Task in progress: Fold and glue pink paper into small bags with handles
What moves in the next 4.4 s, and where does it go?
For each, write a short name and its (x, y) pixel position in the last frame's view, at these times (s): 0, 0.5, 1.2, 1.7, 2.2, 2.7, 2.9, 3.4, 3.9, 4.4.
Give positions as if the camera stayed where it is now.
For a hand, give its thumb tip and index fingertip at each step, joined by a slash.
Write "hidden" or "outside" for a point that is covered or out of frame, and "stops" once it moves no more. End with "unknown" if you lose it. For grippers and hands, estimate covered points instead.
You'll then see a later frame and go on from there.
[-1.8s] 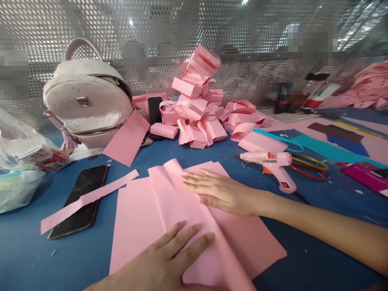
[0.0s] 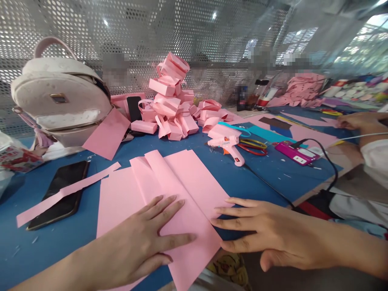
creased pink paper sheet: (173, 209) (172, 206) (173, 201) (174, 204) (176, 194) (185, 194) (187, 195) (179, 177) (172, 186) (164, 196)
right hand: (257, 274)/(219, 248) (201, 206)/(181, 189) (162, 158)/(156, 152) (159, 165)/(155, 148) (161, 157)/(159, 138) (159, 157)/(158, 155) (158, 158)/(157, 157) (165, 169)/(164, 161) (183, 180)/(179, 176) (180, 188)/(173, 194)

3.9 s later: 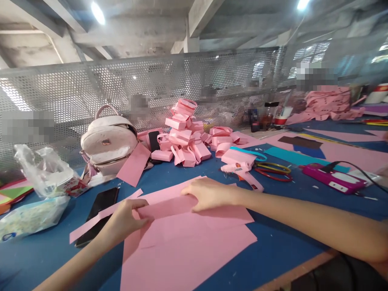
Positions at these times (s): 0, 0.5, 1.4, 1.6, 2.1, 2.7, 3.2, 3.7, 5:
creased pink paper sheet: (185, 214) (178, 225) (182, 238) (183, 239) (186, 239) (187, 218) (184, 211) (184, 211) (180, 201)
left hand: (151, 216)/(149, 215) (158, 222)/(169, 218) outside/(179, 243) outside/(180, 242) (164, 277)/(172, 235) (174, 220)/(179, 225) (177, 206)/(176, 212) (173, 205)/(176, 214) (155, 197)/(158, 205)
right hand: (195, 208)/(191, 204) (193, 216)/(186, 223) (190, 265)/(173, 225) (200, 263)/(181, 223) (248, 259)/(234, 211) (195, 216)/(188, 214) (185, 204)/(184, 209) (186, 203)/(184, 207) (194, 192)/(188, 198)

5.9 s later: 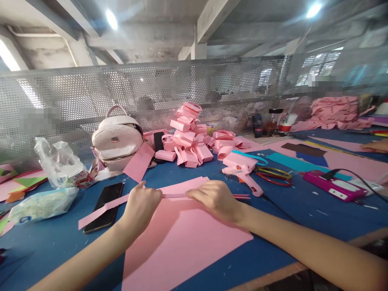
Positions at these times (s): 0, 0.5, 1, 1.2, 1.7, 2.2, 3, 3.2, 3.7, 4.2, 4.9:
creased pink paper sheet: (181, 196) (181, 198) (183, 202) (180, 194) (176, 181) (178, 188) (179, 193) (179, 191) (178, 186) (174, 183) (161, 175)
left hand: (145, 196)/(154, 203) (149, 201)/(159, 205) (164, 200)/(174, 198) (159, 189)/(168, 187) (145, 176)/(156, 174) (150, 185)/(158, 187) (151, 192)/(154, 199) (153, 192)/(154, 195) (149, 192)/(148, 185) (146, 187)/(145, 181) (152, 169)/(155, 166)
right hand: (194, 194)/(189, 196) (193, 195)/(189, 198) (195, 198)/(182, 194) (201, 194)/(187, 189) (206, 185)/(193, 180) (207, 190)/(192, 186) (204, 192)/(199, 197) (203, 190)/(200, 194) (205, 186)/(202, 189) (207, 183)/(204, 186) (201, 188)/(189, 181)

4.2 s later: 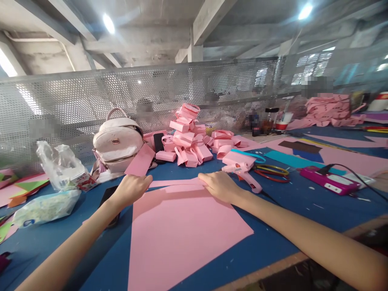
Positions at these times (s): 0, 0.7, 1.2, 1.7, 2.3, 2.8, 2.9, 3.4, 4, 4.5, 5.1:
creased pink paper sheet: (176, 183) (163, 175) (155, 184) (151, 185) (153, 184) (166, 180) (166, 181) (181, 200) (187, 200) (188, 201) (189, 197)
left hand: (149, 187)/(148, 182) (155, 169)/(157, 166) (170, 180)/(167, 167) (178, 194)/(180, 187) (180, 197)/(183, 191) (174, 185)/(175, 184) (175, 186)/(174, 185) (181, 191)/(185, 199) (177, 188)/(168, 170) (174, 208)/(195, 202) (163, 201)/(183, 197)
right hand: (208, 182)/(205, 184) (203, 187)/(191, 180) (189, 204)/(183, 186) (187, 210)/(180, 195) (189, 202)/(183, 204) (191, 191)/(188, 190) (192, 191)/(187, 182) (188, 202)/(183, 173) (190, 201)/(187, 171) (197, 184)/(188, 170) (202, 181)/(190, 168)

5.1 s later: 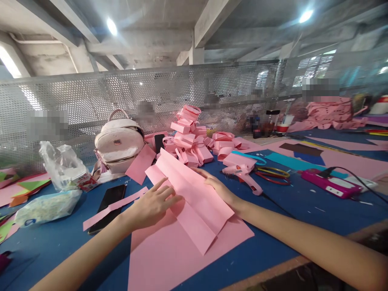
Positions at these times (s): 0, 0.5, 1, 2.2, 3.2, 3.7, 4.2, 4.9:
creased pink paper sheet: (189, 198) (189, 203) (189, 203) (189, 191) (194, 207) (202, 225) (191, 212) (187, 210)
left hand: (163, 202)/(183, 199) (168, 198)/(182, 196) (166, 203)/(176, 199) (161, 185)/(166, 181) (163, 198)/(177, 192) (167, 230)/(186, 220) (165, 239)/(170, 226) (162, 211)/(168, 186)
right hand: (202, 183)/(190, 169) (201, 185)/(187, 174) (201, 187)/(189, 175) (200, 180)/(200, 181) (208, 190)/(204, 193) (218, 213)/(217, 222) unknown

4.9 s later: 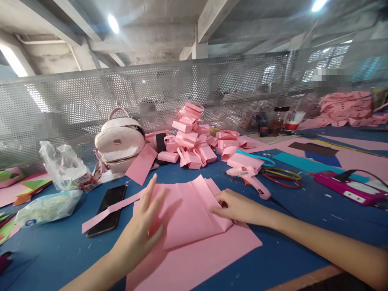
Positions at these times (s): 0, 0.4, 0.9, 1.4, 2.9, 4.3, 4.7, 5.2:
creased pink paper sheet: (188, 214) (187, 213) (185, 214) (183, 208) (186, 207) (184, 199) stops
left hand: (160, 216)/(167, 190) (193, 254)/(200, 217) (195, 258)/(200, 216) (186, 235)/(193, 212) (174, 224)/(182, 202) (164, 189)/(163, 186) (161, 184)/(156, 193) (163, 183)/(147, 195)
right hand: (211, 208)/(229, 206) (213, 206)/(218, 201) (197, 222)/(182, 202) (198, 222)/(184, 204) (198, 226)/(186, 207) (202, 193)/(200, 172) (200, 173)/(196, 173) (200, 177)/(198, 174)

